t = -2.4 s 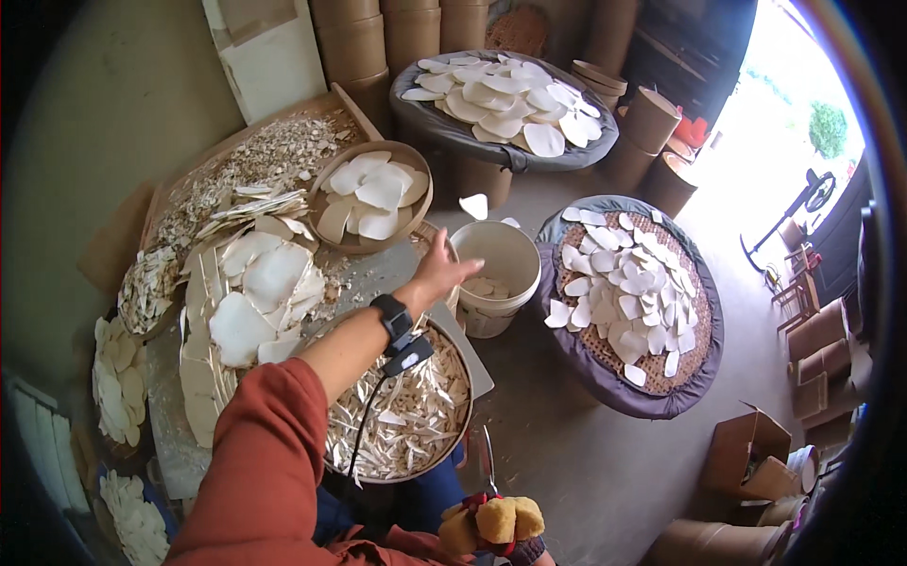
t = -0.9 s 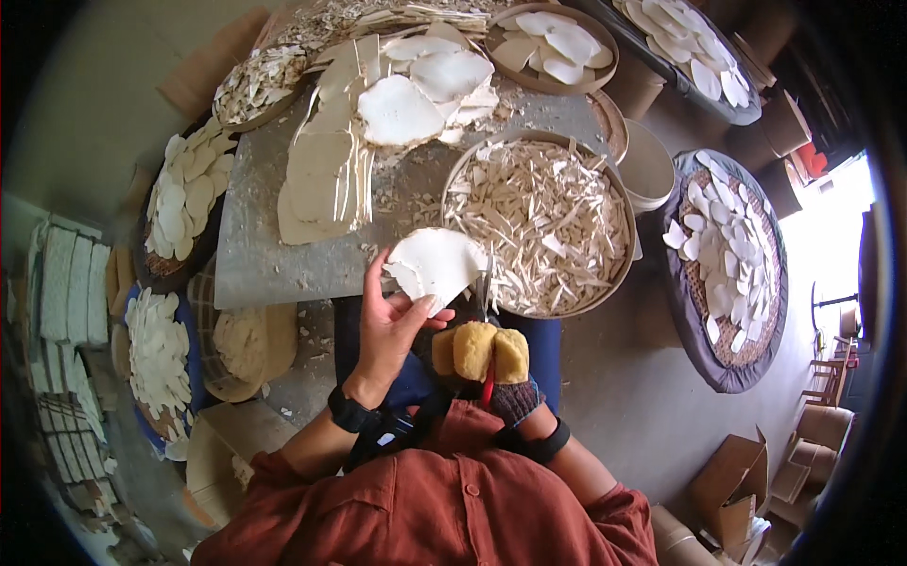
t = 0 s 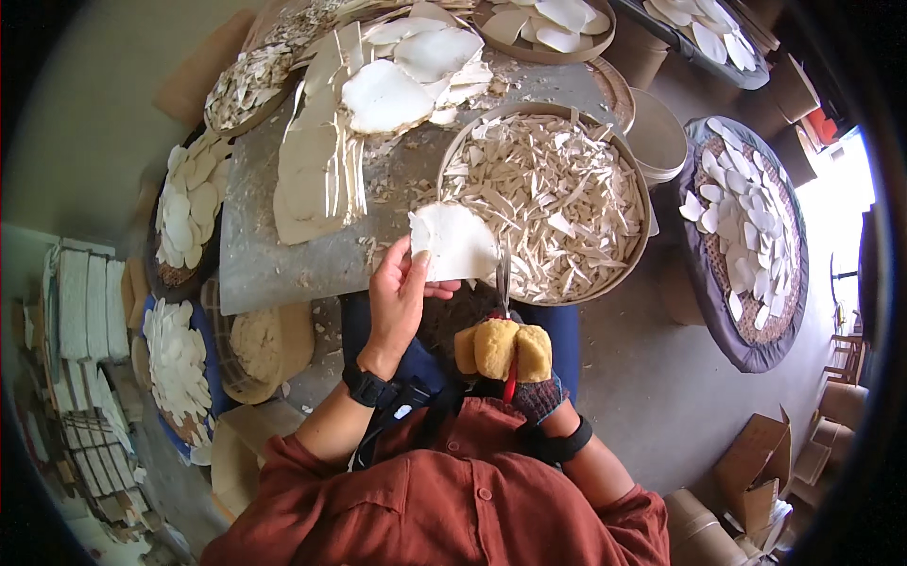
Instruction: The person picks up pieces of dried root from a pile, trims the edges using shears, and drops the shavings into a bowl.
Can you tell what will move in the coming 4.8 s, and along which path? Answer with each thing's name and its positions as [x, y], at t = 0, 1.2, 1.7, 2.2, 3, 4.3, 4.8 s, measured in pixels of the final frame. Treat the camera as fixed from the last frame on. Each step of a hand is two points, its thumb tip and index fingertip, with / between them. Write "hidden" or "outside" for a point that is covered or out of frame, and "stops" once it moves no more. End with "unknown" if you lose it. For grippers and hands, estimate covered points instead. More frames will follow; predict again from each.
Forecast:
red-handled shears with yellow padding: [505, 317] [480, 327] [492, 335] [511, 339] [514, 329] [555, 342] [540, 324]
medium white root slice: [453, 242] [493, 253] [486, 245] [508, 243] [507, 242] [506, 247] [502, 274]
left hand: [424, 251]/[428, 233] [450, 264]/[467, 247] [444, 260]/[455, 240] [471, 242]/[467, 236] [490, 250]/[483, 233] [501, 252]/[507, 215] [489, 283]/[490, 257]
right hand: [518, 336]/[494, 322] [473, 368]/[465, 347] [479, 382]/[463, 362] [502, 388]/[492, 364] [505, 361]/[494, 341] [532, 378]/[530, 359] [540, 349]/[525, 329]

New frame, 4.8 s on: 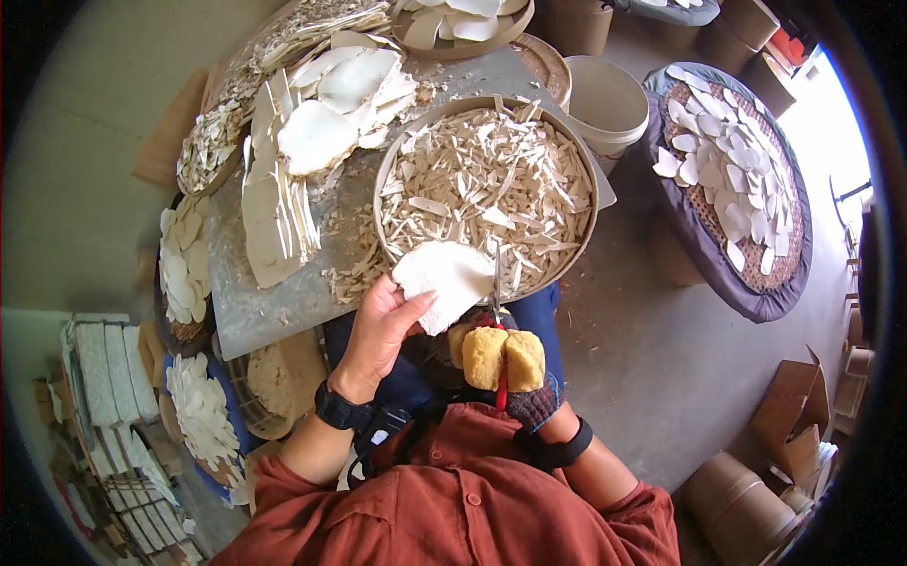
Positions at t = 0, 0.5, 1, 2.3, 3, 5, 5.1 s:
red-handled shears with yellow padding: [497, 323] [472, 331] [469, 328] [471, 323] [482, 327] stops
medium white root slice: [445, 282] [409, 258] [408, 259] [404, 254] [427, 282] hidden hidden
left hand: [431, 293]/[432, 267] [401, 276]/[378, 247] [405, 268]/[390, 234] [396, 264]/[385, 232] [417, 282]/[423, 253] [303, 235]/[282, 234] [307, 231]/[282, 228]
right hand: [503, 348]/[483, 331] [460, 369]/[451, 346] [458, 361]/[445, 347] [466, 355]/[447, 343] [468, 371]/[462, 350] [493, 349]/[478, 348] [497, 346]/[483, 347]

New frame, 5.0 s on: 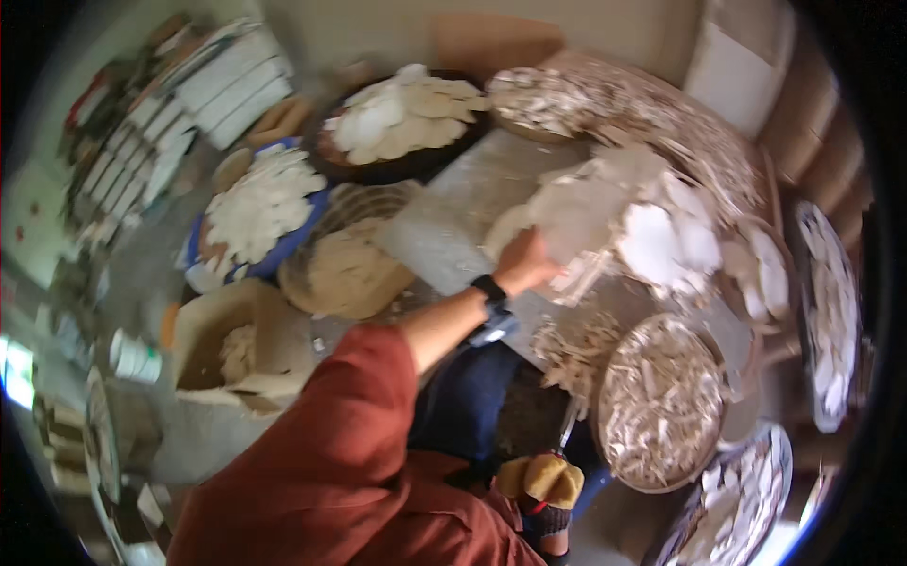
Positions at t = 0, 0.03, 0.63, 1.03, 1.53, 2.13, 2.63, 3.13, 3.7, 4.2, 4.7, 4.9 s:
red-handled shears with yellow padding: [560, 450] [562, 450] [554, 455] [535, 456] [558, 427] [578, 458] [574, 459] [588, 459] [574, 457] [587, 464] [576, 486] [587, 489]
small angular white root slice: hidden hidden hidden [525, 270] [564, 372] [610, 401] [603, 415] [602, 421] [612, 402] [611, 426] [607, 431] [683, 418]
left hand: [564, 275]/[548, 249] [568, 276]/[551, 245] [548, 276]/[542, 251] [531, 287]/[531, 265] [565, 370]/[566, 345] [608, 402]/[618, 380] [604, 414]/[617, 397] [604, 419]/[620, 397] [613, 399]/[622, 376] [613, 423]/[622, 407] [616, 428]/[630, 424] [689, 419]/[709, 405]
right hand: [552, 476]/[539, 462] [554, 476]/[540, 464] [562, 475]/[546, 461] [505, 478]/[513, 464] [556, 442]/[546, 425] [551, 468]/[553, 455] [537, 473]/[557, 458] [557, 472]/[563, 455] [546, 469]/[555, 454] [559, 478]/[565, 463] [549, 497]/[560, 486] [554, 502]/[563, 488]

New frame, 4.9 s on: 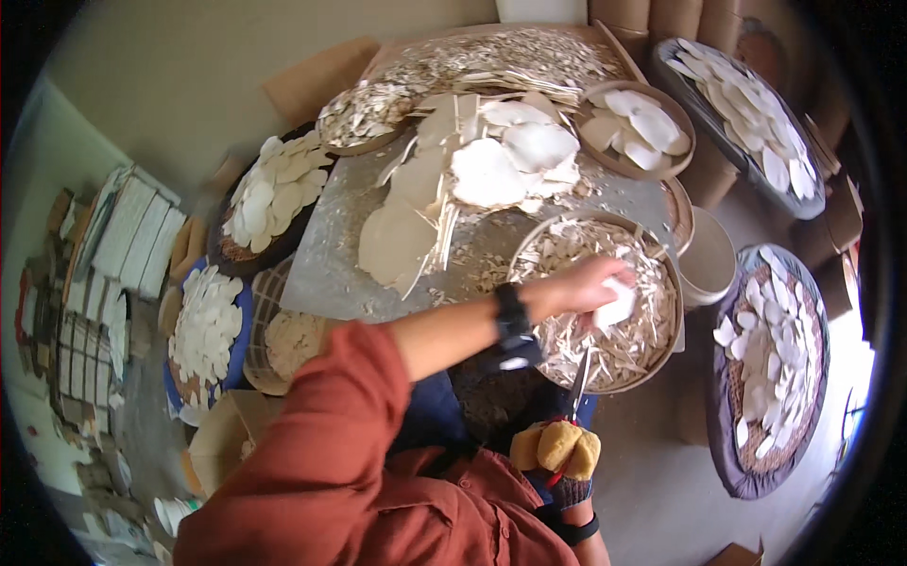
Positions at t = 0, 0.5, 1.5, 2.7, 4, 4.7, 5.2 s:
red-handled shears with yellow padding: [570, 417] [549, 432] [490, 409] [474, 372] [543, 406] stops
large cracked white root slice: [397, 241] [397, 241] [414, 240] [383, 266] [515, 308] [518, 319] [521, 327]
left hand: [621, 300]/[638, 274] [481, 220]/[484, 204] [372, 245]/[380, 238] [347, 284]/[351, 277] [489, 307]/[488, 265] unknown
right hand: [542, 445]/[545, 428] [532, 447]/[523, 432] [490, 423]/[478, 416] [465, 396]/[460, 390] [520, 432]/[516, 416] [536, 431]/[530, 414] [530, 422]/[522, 406]

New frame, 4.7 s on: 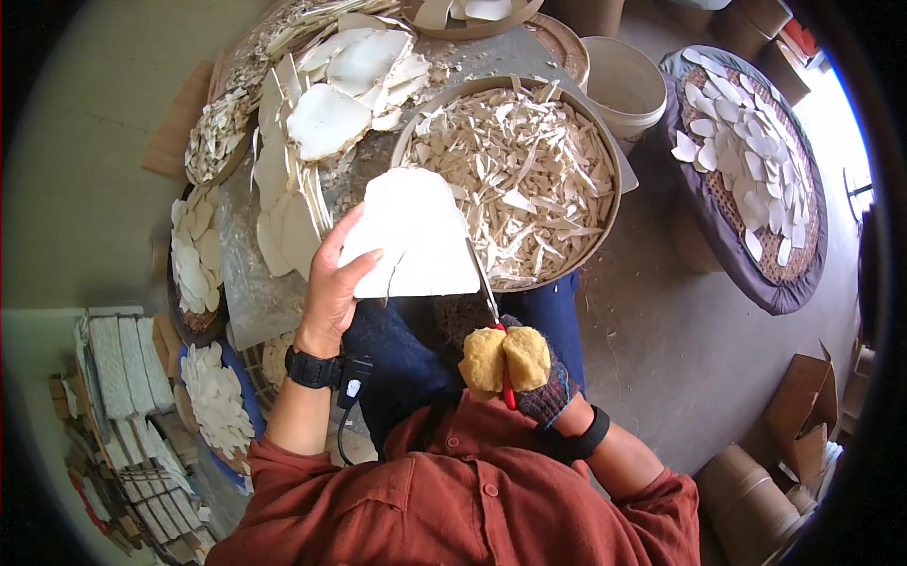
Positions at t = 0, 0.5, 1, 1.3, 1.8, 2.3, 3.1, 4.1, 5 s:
red-handled shears with yellow padding: [497, 324] [499, 317] [501, 319] [475, 334] [476, 337] [494, 318] stops
large cracked white root slice: [419, 245] [425, 253] [395, 244] [359, 241] [362, 260] [394, 276] [395, 273] [397, 280] [399, 245]
right hand: [499, 356]/[484, 340] [493, 347]/[479, 332] [501, 351]/[486, 334] [501, 351]/[473, 344] [483, 361]/[466, 348] [483, 356]/[467, 344] [479, 346]/[467, 332] [484, 349]/[476, 335] [480, 354]/[471, 340]

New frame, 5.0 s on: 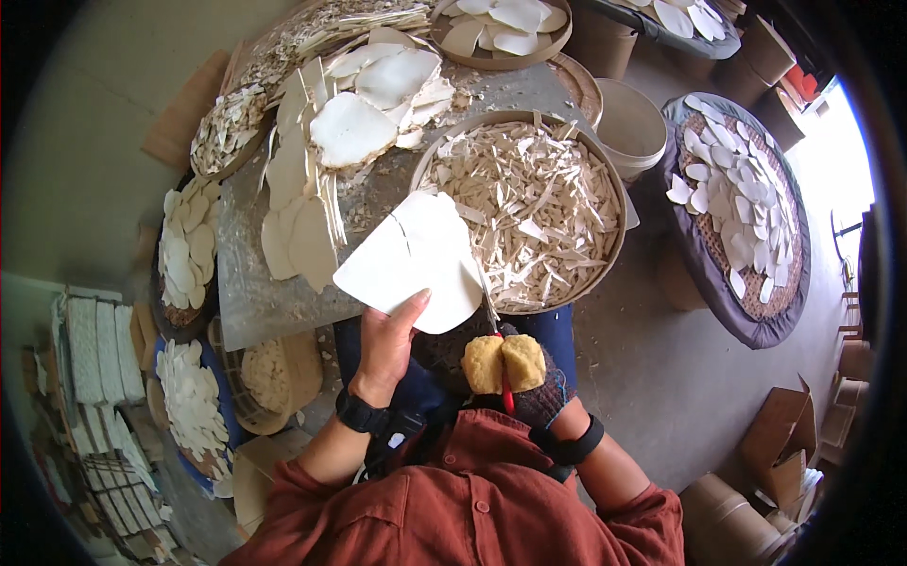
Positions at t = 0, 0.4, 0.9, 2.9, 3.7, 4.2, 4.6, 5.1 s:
red-handled shears with yellow padding: [497, 333] [494, 340] [500, 333] [516, 331] [502, 364] [532, 341] [696, 136] [605, 341]
large cracked white root slice: [415, 262] [418, 261] [435, 266] [406, 290] [394, 379] [492, 437] hidden hidden
left hand: [424, 294]/[417, 268] [423, 290]/[416, 264] [438, 296]/[431, 266] [402, 295]/[374, 250] [367, 345]/[394, 293] [446, 378]/[471, 349] [388, 343]/[397, 327] [411, 311]/[418, 297]
right hand: [483, 373]/[474, 359] [483, 376]/[479, 356] [482, 371]/[476, 350] [513, 362]/[497, 352] [494, 401]/[484, 372] [536, 386]/[528, 355] [688, 130]/[660, 120] [595, 363]/[582, 363]

